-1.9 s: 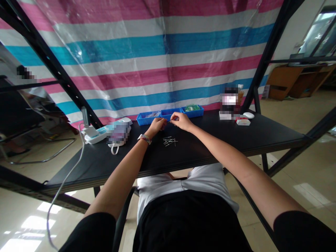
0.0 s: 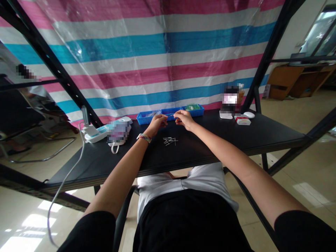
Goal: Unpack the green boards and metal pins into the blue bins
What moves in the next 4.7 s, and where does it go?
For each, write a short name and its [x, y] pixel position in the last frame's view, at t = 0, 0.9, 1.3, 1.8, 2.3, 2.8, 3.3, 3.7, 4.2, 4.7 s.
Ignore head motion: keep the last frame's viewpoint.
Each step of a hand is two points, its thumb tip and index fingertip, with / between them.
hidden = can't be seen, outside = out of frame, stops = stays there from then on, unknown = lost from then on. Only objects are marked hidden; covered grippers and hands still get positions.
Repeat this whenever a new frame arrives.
thin metal pin: [170, 115] [170, 116] [181, 102] hidden hidden hidden hidden hidden hidden hidden
thin metal pin: hidden hidden hidden hidden [170, 131] [168, 116] stops
right hand: [173, 115]/[175, 115] [171, 116]/[176, 116] [184, 107]/[182, 106] [169, 133]/[169, 133] [170, 132]/[169, 132] [171, 119]/[171, 118] [171, 116]/[174, 115] stops

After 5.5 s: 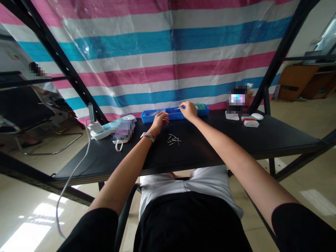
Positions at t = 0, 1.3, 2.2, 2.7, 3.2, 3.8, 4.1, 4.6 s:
thin metal pin: hidden hidden [173, 137] [173, 129] [173, 121] [175, 117] stops
left hand: [169, 115]/[167, 116] [171, 120]/[171, 120] [171, 136]/[173, 131] [171, 129]/[169, 125] [174, 118]/[170, 120] [175, 115]/[171, 118] [172, 113]/[169, 120] [172, 117]/[170, 118]

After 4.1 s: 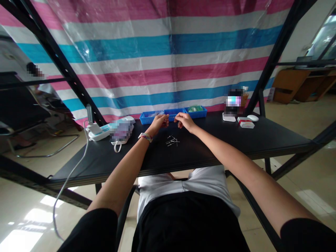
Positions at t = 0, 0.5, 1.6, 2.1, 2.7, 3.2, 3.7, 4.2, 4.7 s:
thin metal pin: [172, 118] [173, 118] [173, 119] [176, 110] hidden hidden hidden hidden hidden
thin metal pin: hidden hidden hidden hidden [170, 136] [169, 135] [172, 122] [172, 117] [173, 118]
right hand: [174, 118]/[176, 120] [175, 117]/[176, 117] [172, 118]/[177, 118] [180, 113]/[181, 112] [171, 130]/[170, 130] [169, 137]/[168, 137] [171, 120]/[171, 119] [174, 116]/[176, 117] [177, 115]/[177, 120]

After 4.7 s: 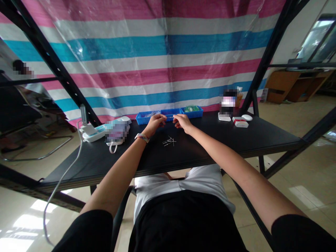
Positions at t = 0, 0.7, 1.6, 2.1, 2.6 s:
thin metal pin: [170, 118] [169, 117] [170, 118] [171, 115] [176, 112]
right hand: [173, 116]/[174, 120] [172, 117]/[172, 118] [173, 118]/[174, 118] [175, 116]/[176, 115] [177, 112]/[176, 113]

